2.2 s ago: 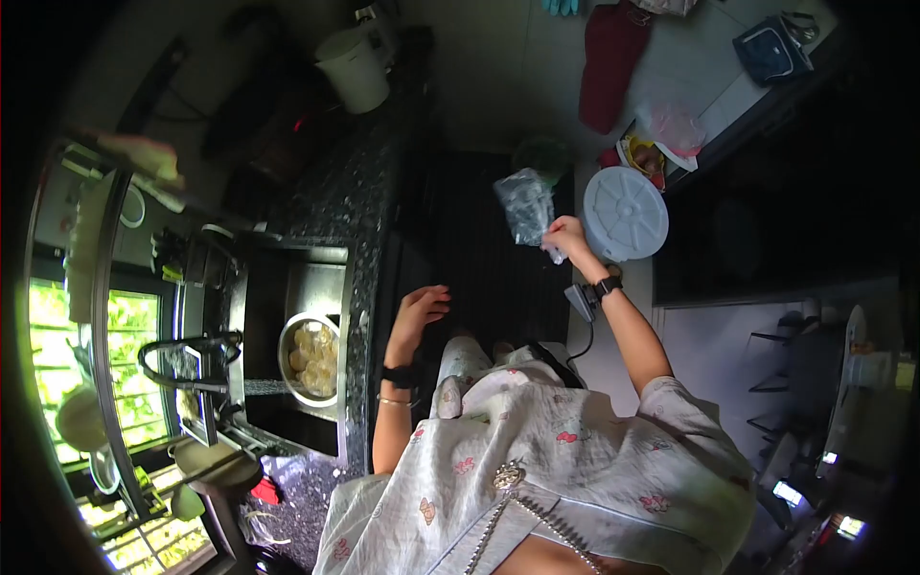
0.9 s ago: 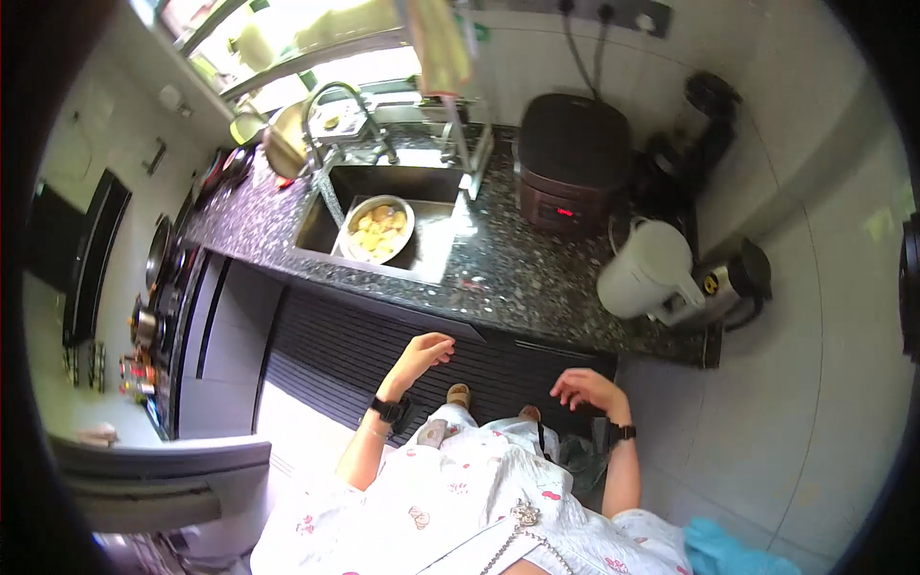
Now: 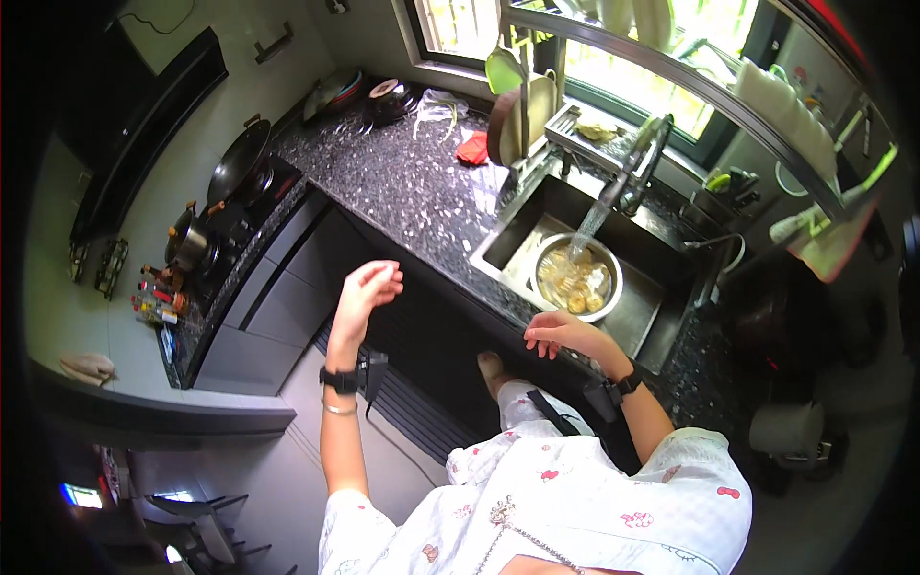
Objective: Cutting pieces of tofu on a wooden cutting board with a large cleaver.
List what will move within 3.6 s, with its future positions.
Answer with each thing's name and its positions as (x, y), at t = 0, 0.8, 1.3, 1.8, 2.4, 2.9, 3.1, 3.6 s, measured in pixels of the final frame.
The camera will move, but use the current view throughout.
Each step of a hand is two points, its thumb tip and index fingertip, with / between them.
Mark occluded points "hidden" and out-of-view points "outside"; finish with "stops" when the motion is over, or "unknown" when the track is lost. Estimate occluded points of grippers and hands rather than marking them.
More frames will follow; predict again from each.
round wooden cutting board: (517, 122) (531, 122) (543, 140) (521, 118) (524, 131) (515, 125) (523, 126) (523, 111)
perforated metal steamer plate: hidden hidden (529, 133) hidden hidden (501, 119) (512, 120) (537, 137)
left hand: (389, 269)/(399, 268) (555, 79)/(551, 86) (575, 94)/(575, 100) (558, 65)/(551, 68) (551, 93)/(548, 96) (556, 74)/(548, 88) (564, 76)/(560, 94) (533, 128)/(530, 134)
right hand: (530, 333)/(530, 342) (496, 149)/(521, 155) (503, 167)/(526, 172) (484, 155)/(510, 157) (485, 152)/(506, 139) (481, 146)/(502, 142) (489, 144)/(509, 142) (498, 117)/(522, 129)

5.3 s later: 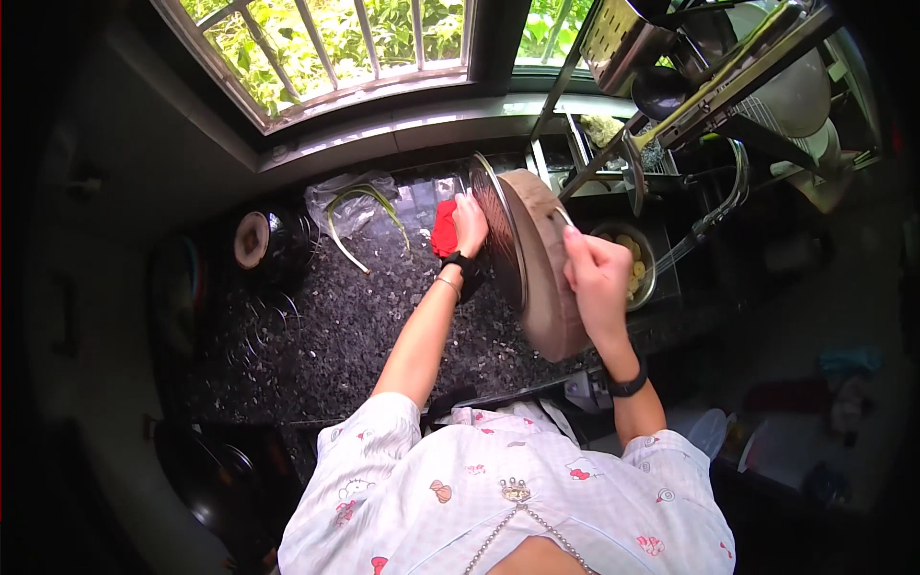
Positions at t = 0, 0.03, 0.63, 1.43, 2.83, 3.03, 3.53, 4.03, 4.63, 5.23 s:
round wooden cutting board: (546, 266) (551, 270) (581, 344) (572, 332) (603, 338) (604, 338) (581, 335) (487, 339) stops
perforated metal steamer plate: (497, 233) (501, 231) (527, 226) (493, 171) (490, 176) (511, 157) (398, 210) (353, 244) (392, 269) (381, 271)
white-rimmed clear container lid: hidden hidden (517, 200) (517, 200) (517, 200) (517, 200) (517, 200) (517, 200) (504, 201) (501, 185)
left hand: (472, 189)/(470, 198) (471, 186)/(469, 196) (529, 269)/(505, 220) (492, 154)/(478, 141) (485, 133)/(483, 132) (515, 129)/(510, 130) (324, 194)/(332, 188) (271, 258)/(287, 244) (313, 275)/(329, 263) (307, 285)/(321, 272)
right hand: (568, 229)/(579, 266) (581, 237)/(591, 277) (615, 317)/(618, 357) (603, 307)/(612, 339) (683, 338)/(674, 366) (684, 338)/(675, 365) (663, 342)/(656, 361) (559, 382)/(542, 392) (521, 222)/(525, 222) (466, 204)/(478, 206)

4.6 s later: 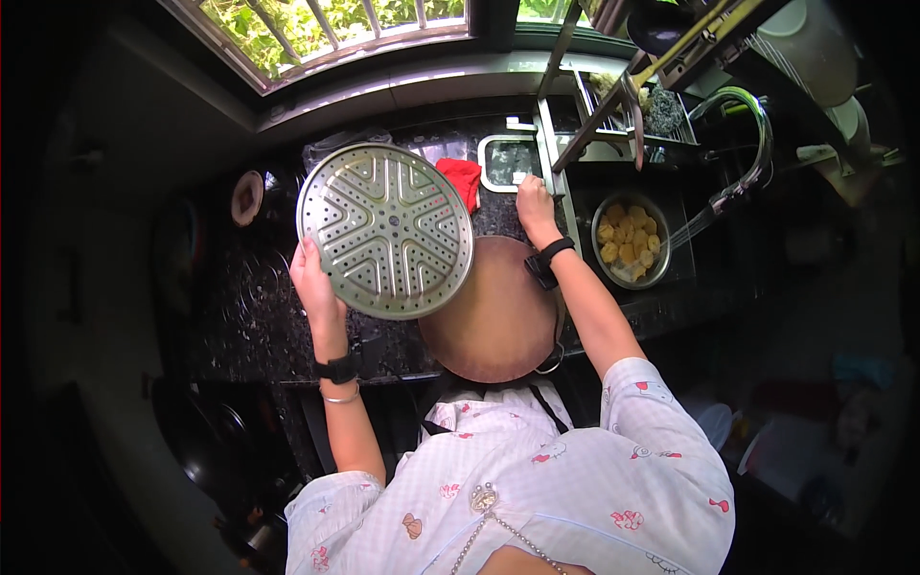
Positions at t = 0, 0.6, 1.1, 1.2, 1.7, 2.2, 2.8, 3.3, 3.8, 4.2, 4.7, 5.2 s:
round wooden cutting board: (492, 310) (492, 310) (492, 310) (492, 310) (492, 310) (492, 310) (492, 310) (492, 310) (475, 305) (437, 301) (490, 308) (490, 308)
perforated metal steamer plate: (385, 230) (374, 231) (372, 205) (388, 173) (487, 102) (533, 116) (559, 139) stops
white-rimmed clear container lid: (510, 162) (507, 146) (507, 127) (515, 122) (557, 152) (557, 152) (557, 152) (557, 152) hidden hidden hidden hidden
left hand: (303, 236)/(321, 224) (297, 247)/(313, 233) (293, 206)/(312, 194) (310, 164)/(330, 155) (438, 49)/(453, 63) (549, 87)/(530, 82) (488, 174)/(491, 177) (434, 351)/(416, 351) (410, 326)/(398, 332) (380, 318)/(370, 322) (584, 322)/(578, 322) (626, 232)/(633, 234)
right hand: (530, 186)/(534, 186) (472, 165)/(485, 167) (504, 133)/(508, 153) (509, 134)/(512, 154) (539, 198)/(545, 203) (574, 271)/(571, 275) (595, 305)/(590, 293) (614, 333)/(607, 325) (518, 341)/(537, 321) (583, 306)/(574, 311) (634, 235)/(626, 233) (663, 217)/(665, 222)

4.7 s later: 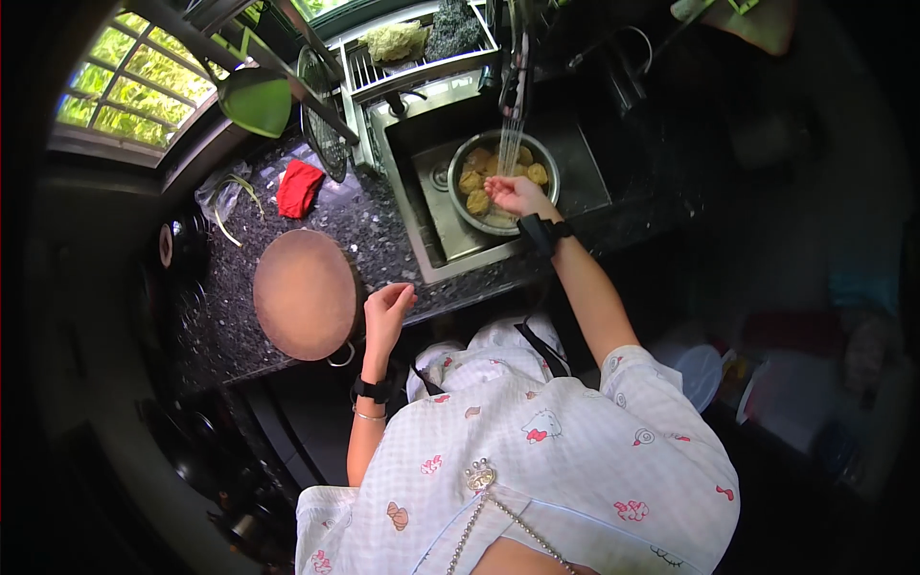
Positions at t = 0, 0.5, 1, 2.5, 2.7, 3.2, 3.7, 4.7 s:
chrome pull-out faucet: (515, 89) (515, 89) (509, 97) (505, 122) (505, 122) (525, 104) (500, 99) (527, 81)
left hand: (411, 285)/(414, 286) (479, 174)/(488, 175) (469, 195)/(479, 198) (459, 237)/(467, 253) (486, 199)/(479, 210) (521, 142)/(490, 94) (514, 112)/(495, 85) (427, 182)/(408, 161)
right hand: (500, 175)/(492, 177) (513, 145)/(515, 149) (497, 80)/(489, 84) (528, 192)/(532, 189) (524, 186)/(526, 174) (489, 96)/(487, 84) (474, 162)/(472, 166) (493, 124)/(481, 131)

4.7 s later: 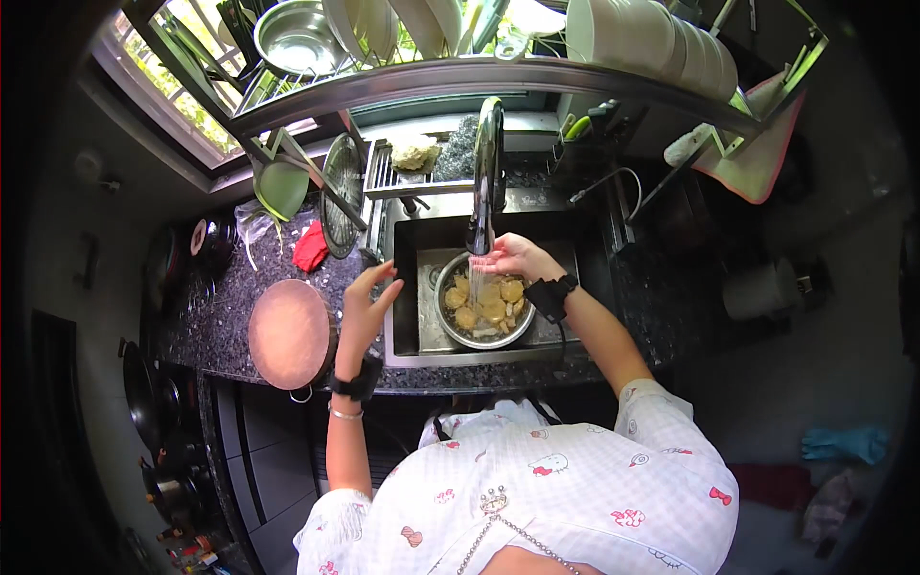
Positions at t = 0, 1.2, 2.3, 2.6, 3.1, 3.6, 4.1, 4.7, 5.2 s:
pink plastic basket: hidden hidden (87, 153) (74, 236) (231, 354) (234, 333) stops
right hand: (484, 245)/(474, 248) (515, 293)/(512, 288) (541, 317)/(547, 317) (517, 311)/(515, 302) (525, 317)/(520, 321) (547, 326)/(541, 318) (578, 238)/(575, 233) (536, 235)/(544, 235) (582, 156)/(584, 147)

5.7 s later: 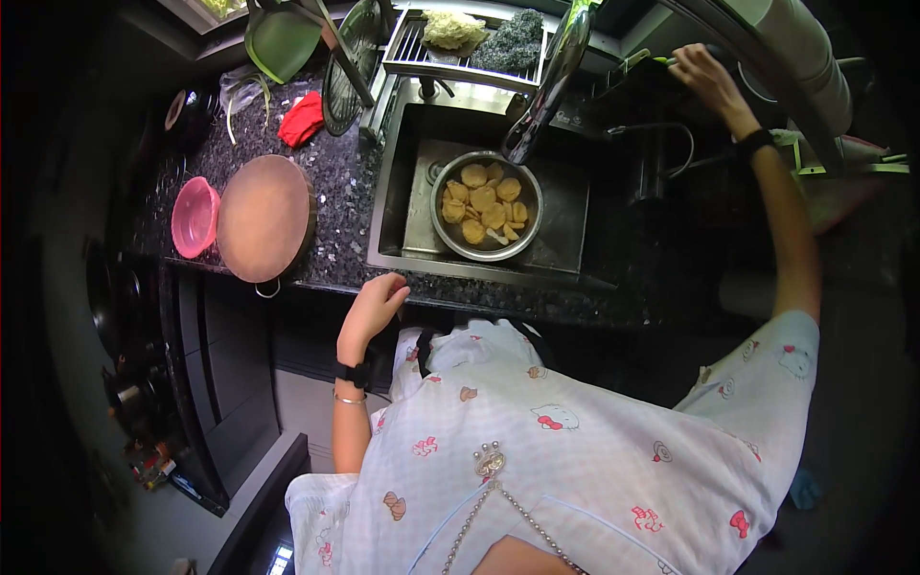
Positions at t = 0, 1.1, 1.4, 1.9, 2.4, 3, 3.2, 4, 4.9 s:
large black-handled cleaver: (697, 57) (581, 219) (570, 228) (584, 251) (573, 247) (586, 252) (586, 239) (585, 223) (603, 220)
chrome pull-out faucet: (526, 132) (526, 132) (526, 132) (526, 132) (526, 132) (598, 149) (620, 167) (600, 193) (605, 202)
left hand: (406, 290)/(402, 285) (425, 245)/(420, 246) (429, 214)/(421, 213) (436, 175)/(432, 172) (493, 136)/(500, 118) (576, 164)/(579, 138) (601, 179)/(605, 156) (589, 207)/(593, 189) (588, 210)/(591, 191)
right hand: (686, 66)/(679, 60) (607, 269)/(625, 271) (581, 276)/(596, 285) (588, 299)/(600, 308) (577, 298)/(590, 307) (586, 298)/(596, 304) (579, 281)/(593, 288) (571, 251)/(584, 261) (606, 239)/(589, 257)

